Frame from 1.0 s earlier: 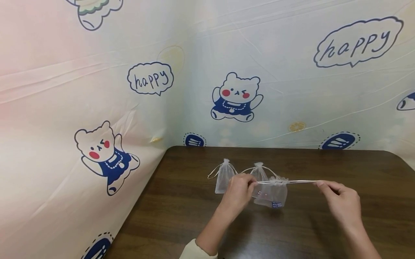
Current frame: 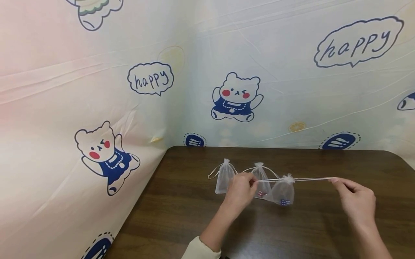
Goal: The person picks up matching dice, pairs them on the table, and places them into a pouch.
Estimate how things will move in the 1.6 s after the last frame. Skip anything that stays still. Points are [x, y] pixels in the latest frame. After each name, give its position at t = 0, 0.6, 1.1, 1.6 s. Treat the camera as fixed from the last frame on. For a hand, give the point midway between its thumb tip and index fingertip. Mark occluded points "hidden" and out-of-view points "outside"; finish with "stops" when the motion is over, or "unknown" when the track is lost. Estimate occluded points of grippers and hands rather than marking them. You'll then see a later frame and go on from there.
sheer white drawstring pouch with blue dice: [283, 191] [294, 190] [294, 191] [290, 187]
left hand: [251, 183] [263, 185] [265, 185] [264, 177]
right hand: [324, 178] [333, 173] [331, 175] [326, 180]

